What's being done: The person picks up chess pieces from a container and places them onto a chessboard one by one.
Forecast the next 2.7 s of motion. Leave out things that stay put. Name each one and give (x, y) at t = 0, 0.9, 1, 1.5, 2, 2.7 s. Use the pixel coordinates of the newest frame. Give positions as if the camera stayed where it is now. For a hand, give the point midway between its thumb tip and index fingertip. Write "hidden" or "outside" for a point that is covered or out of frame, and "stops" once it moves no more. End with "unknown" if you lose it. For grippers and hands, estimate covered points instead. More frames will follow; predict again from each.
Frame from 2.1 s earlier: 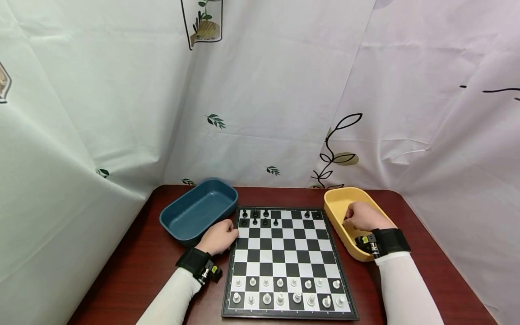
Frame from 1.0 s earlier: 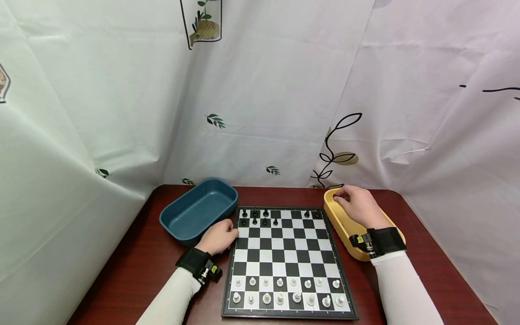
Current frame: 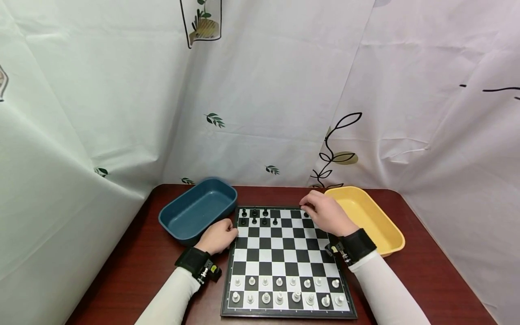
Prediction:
black chess pawn: (302, 208) (288, 219) stops
right hand: (303, 208) (289, 221) (289, 221) (287, 223) (287, 223) (308, 207)

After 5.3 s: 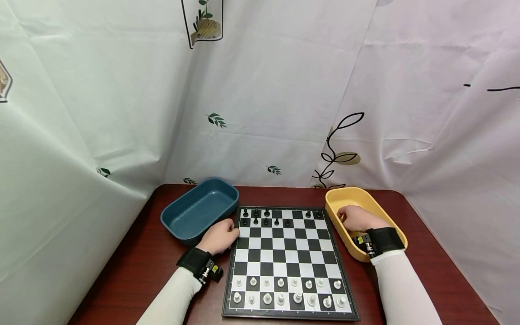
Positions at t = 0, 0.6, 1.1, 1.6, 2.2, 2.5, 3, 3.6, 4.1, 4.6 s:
black chess bishop: hidden hidden (343, 207) (338, 195) (321, 190) (312, 192) (300, 204) (297, 213) stops
right hand: (344, 224) (346, 224) (346, 212) (341, 198) (323, 193) (313, 196) (301, 205) (299, 214) stops

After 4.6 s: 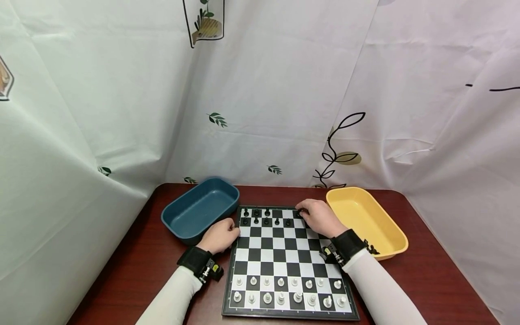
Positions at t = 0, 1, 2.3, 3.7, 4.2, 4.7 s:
right hand: (300, 212) (334, 197) (353, 230) (357, 236) (355, 222) (348, 203)

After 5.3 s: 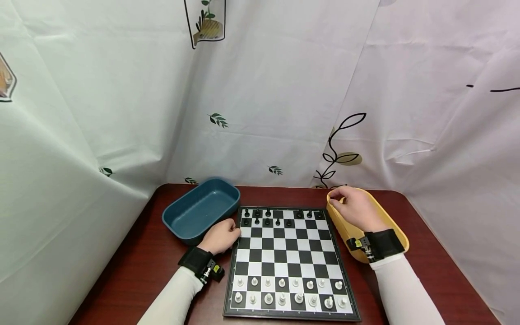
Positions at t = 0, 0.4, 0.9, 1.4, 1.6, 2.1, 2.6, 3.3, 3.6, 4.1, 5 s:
black chess pawn: (331, 198) (319, 202) (306, 211) (300, 221) stops
right hand: (333, 200) (321, 204) (307, 215) (302, 224) (302, 225) (301, 224) (304, 221) (333, 209) (343, 215) (357, 229) (371, 243)

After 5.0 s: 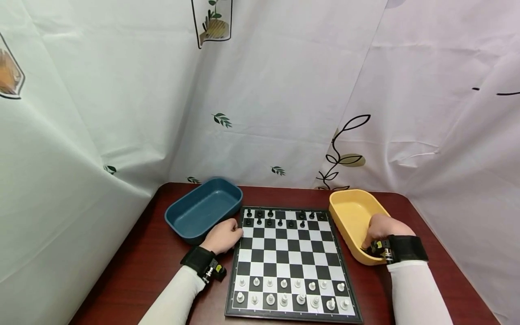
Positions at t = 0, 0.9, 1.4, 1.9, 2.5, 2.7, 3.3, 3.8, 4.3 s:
tall black chess piece: hidden hidden (363, 233) (359, 219) (350, 211) (348, 209) (329, 205) (304, 208) (288, 211)
right hand: (373, 245) (369, 240) (364, 225) (358, 212) (351, 206) (349, 203) (332, 201) (306, 204) (287, 209)

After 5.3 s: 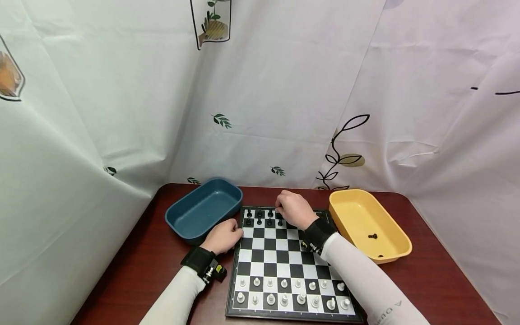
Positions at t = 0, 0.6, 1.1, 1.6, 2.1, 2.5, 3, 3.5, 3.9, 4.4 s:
right hand: (279, 211) (280, 209) (306, 198) (335, 200) (350, 208) (350, 223) (353, 231) stops

